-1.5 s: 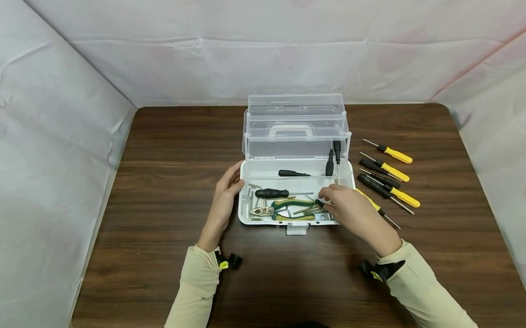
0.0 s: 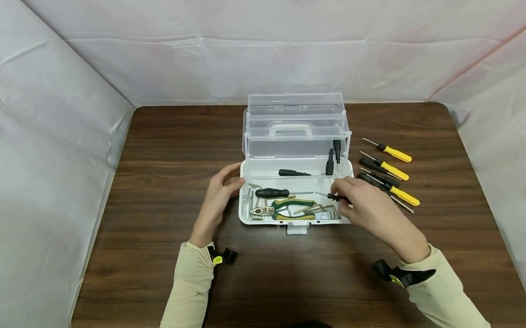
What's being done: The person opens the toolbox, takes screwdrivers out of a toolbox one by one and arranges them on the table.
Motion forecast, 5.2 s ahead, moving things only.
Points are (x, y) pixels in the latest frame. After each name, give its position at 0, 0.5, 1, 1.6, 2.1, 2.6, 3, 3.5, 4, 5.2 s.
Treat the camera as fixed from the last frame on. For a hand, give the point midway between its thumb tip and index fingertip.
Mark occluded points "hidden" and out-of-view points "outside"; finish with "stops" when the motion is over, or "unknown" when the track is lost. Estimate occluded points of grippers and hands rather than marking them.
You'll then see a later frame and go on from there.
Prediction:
slim black screwdriver: (333, 196) (372, 192) (383, 196) (380, 201) (378, 198) hidden hidden hidden hidden hidden
small black screwdriver: (293, 172) (293, 172) (293, 172) (293, 172) (293, 172) (293, 172) (293, 172) (293, 172) (287, 172) (295, 162)
right hand: (340, 200) (375, 194) (386, 198) (385, 203) (382, 201) (360, 181) (327, 166) (292, 167) (283, 172) (288, 162)

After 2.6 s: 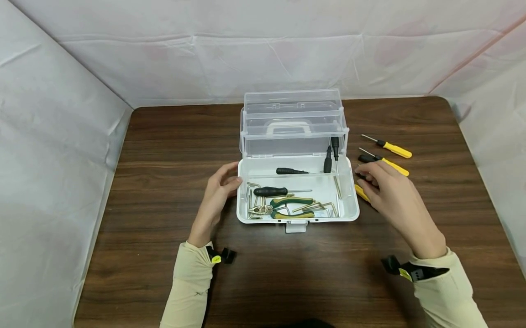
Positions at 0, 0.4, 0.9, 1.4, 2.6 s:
small black screwdriver: (292, 171) (292, 171) (292, 171) (285, 171) (293, 160)
right hand: (358, 178) (324, 164) (289, 165) (280, 170) (285, 161)

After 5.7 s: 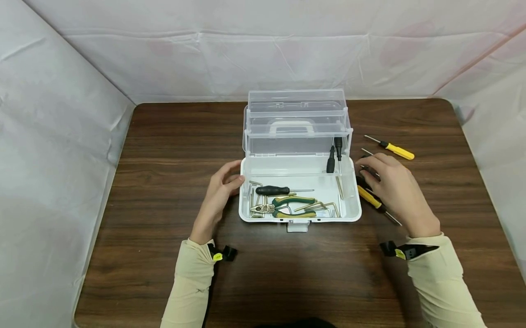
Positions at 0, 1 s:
right hand: (360, 169) (331, 167)

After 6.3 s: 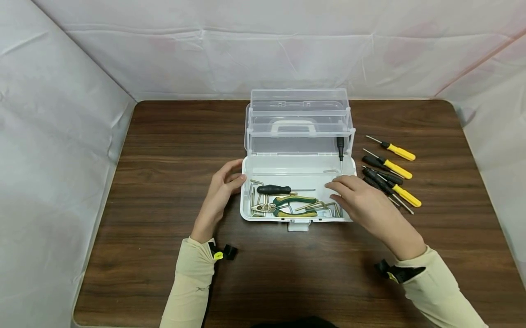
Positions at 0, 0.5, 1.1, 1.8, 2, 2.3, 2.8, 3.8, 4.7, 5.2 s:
large black screwdriver: (283, 190) (283, 190) (269, 188) (272, 185) (271, 185) (271, 185) (269, 188) (288, 189) (352, 181) (383, 179)
right hand: (329, 194) (288, 198) (269, 194) (265, 191) (265, 191) (264, 192) (262, 196) (281, 193) (340, 179) (373, 173)

